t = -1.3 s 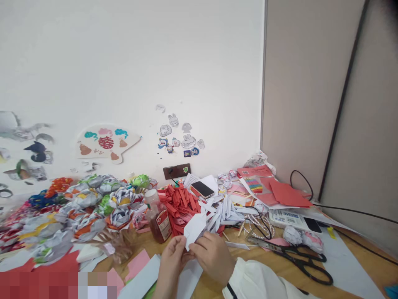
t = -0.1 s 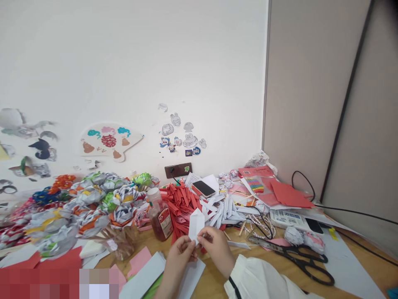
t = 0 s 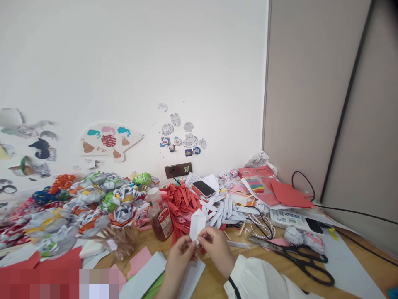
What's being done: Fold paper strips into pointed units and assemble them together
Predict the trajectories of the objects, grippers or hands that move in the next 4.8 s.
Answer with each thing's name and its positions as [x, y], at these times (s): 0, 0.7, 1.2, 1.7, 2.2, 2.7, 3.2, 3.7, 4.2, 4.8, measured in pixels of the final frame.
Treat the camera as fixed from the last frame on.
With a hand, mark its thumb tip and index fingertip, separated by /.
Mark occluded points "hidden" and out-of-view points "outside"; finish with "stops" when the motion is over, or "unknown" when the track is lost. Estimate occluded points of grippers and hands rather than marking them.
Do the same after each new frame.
white folded paper strip: [197, 226] [195, 227] [201, 241] [201, 238] [200, 243] [202, 246] [201, 248] [200, 252] [199, 247] [207, 261]
left hand: [199, 240]/[196, 245] [198, 240]/[193, 249] [196, 239]/[194, 250] [193, 237]/[194, 233] [194, 236]/[194, 241] [196, 240]/[196, 244] [195, 239]/[194, 248] [196, 242]/[196, 250] [195, 239]/[190, 248] [208, 256]/[201, 262]
right hand: [200, 238]/[198, 240] [202, 234]/[198, 231] [208, 230]/[206, 235] [207, 230]/[206, 228] [207, 233]/[204, 236] [204, 238]/[204, 242] [204, 241]/[204, 245] [200, 246]/[202, 253] [205, 239]/[202, 243] [203, 240]/[199, 241]

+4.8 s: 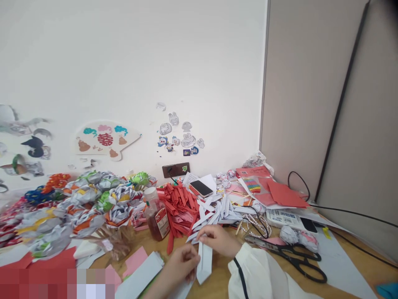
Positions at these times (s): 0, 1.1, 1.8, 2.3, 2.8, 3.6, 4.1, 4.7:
white folded paper strip: [204, 261] [194, 237] [195, 241] [195, 243] [196, 245] [196, 242] [198, 246] [191, 237]
left hand: [204, 256]/[197, 262] [189, 235]/[189, 236] [190, 235]/[189, 239] [194, 240]/[192, 243] [194, 242]/[194, 248] [193, 242]/[192, 244] [201, 252]/[196, 260] [183, 233]/[183, 237]

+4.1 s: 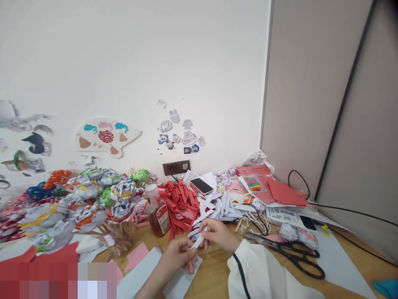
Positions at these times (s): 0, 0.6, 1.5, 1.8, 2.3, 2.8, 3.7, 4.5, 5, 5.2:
white folded paper strip: [198, 242] [192, 234] [183, 241] [183, 239] [181, 231] [170, 233] [174, 230] [186, 234] [182, 230] [180, 231]
red folded paper strip: hidden hidden hidden hidden hidden [176, 208] [186, 240] [191, 232] stops
left hand: [201, 248]/[196, 255] [184, 229]/[183, 233] [183, 229]/[184, 231] [182, 227]/[188, 231] [183, 228]/[187, 234] [175, 229]/[177, 233] [184, 229]/[183, 237] [193, 237]/[194, 243] [191, 230]/[189, 246] [189, 230]/[187, 245]
right hand: [200, 235]/[198, 232] [199, 234]/[201, 232] [182, 251]/[186, 270] [185, 247]/[189, 265] [187, 236]/[185, 258] [177, 212]/[174, 210] [189, 246]/[186, 246] [195, 234]/[194, 239] [193, 235]/[192, 238] [190, 238]/[188, 237]

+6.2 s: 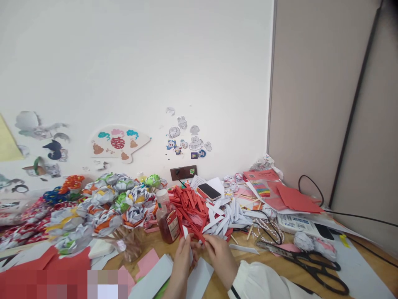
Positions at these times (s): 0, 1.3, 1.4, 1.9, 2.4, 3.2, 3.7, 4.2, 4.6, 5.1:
white folded paper strip: [186, 235] [198, 246] [201, 241] [198, 235] [198, 237] [198, 238] [201, 234] [198, 237] [199, 239] [203, 243]
red folded paper strip: [198, 234] [180, 231] [181, 231] [194, 244] stops
left hand: [191, 233]/[195, 235] [181, 230]/[182, 232] [179, 229]/[180, 233] [200, 237]/[199, 242] [200, 239]/[199, 245] [197, 236]/[196, 240] [190, 235]/[189, 241] [194, 236]/[191, 243] [196, 235]/[191, 240] [195, 235]/[192, 232]
right hand: [207, 242]/[199, 240] [206, 242]/[203, 246] [208, 238]/[204, 242] [205, 242]/[198, 239] [200, 245]/[197, 234] [200, 244]/[194, 235] [206, 236]/[199, 230] [203, 244]/[199, 241] [204, 244]/[198, 243] [205, 241]/[204, 245]

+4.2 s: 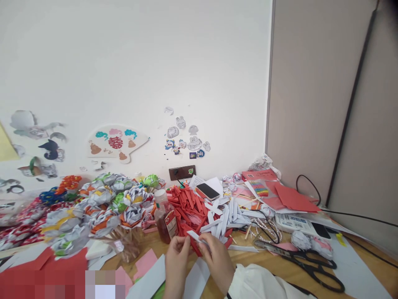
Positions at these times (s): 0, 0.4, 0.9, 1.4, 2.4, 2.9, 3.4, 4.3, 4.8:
white folded paper strip: [196, 238] [197, 239] [201, 243] [200, 251] hidden hidden hidden hidden hidden
red folded paper strip: [193, 246] [195, 246] [192, 245] [193, 247] [194, 251] [193, 244] [188, 239] [181, 243] [187, 240]
white folded paper strip: hidden hidden hidden [212, 218] [192, 238] [193, 237] [189, 238] [183, 242] [187, 236]
red folded paper strip: hidden hidden hidden hidden hidden hidden hidden [198, 221] [192, 232]
left hand: [192, 236]/[189, 243] [194, 235]/[190, 240] [193, 235]/[191, 233] unknown
right hand: [202, 244]/[197, 241] [202, 244]/[196, 243] [203, 241]/[203, 245] [211, 229]/[207, 227] [201, 246]/[198, 254] [202, 246]/[199, 251] [197, 251]/[186, 245] [196, 223]/[195, 227] [195, 235]/[188, 230]

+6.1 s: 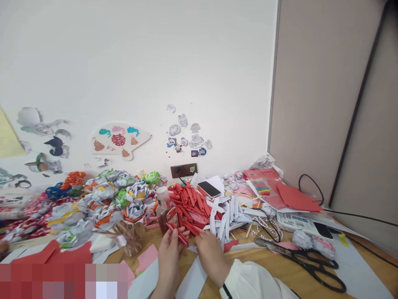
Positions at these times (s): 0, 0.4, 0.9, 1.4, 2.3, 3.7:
red folded paper strip: [178, 234] [179, 234] [179, 234] [191, 238] [189, 239] [198, 250]
white folded paper strip: [178, 233] [179, 232] [179, 233] [191, 238] [189, 239] [199, 250]
red folded paper strip: [180, 233] [181, 233] [181, 233] [193, 237] [190, 238] [199, 250]
white folded paper strip: [193, 248] [194, 243] [195, 236] [192, 235] [191, 238] [200, 250]
left hand: [180, 227]/[178, 226] [181, 228]/[179, 227] [181, 228]/[180, 226] [192, 231]/[193, 226] [191, 231]/[191, 230] [203, 238]/[204, 245]
right hand: [199, 243]/[197, 246] [194, 248]/[193, 250] [201, 238]/[196, 242] [196, 235]/[188, 231] [192, 252]/[187, 236] [198, 279]/[192, 226]

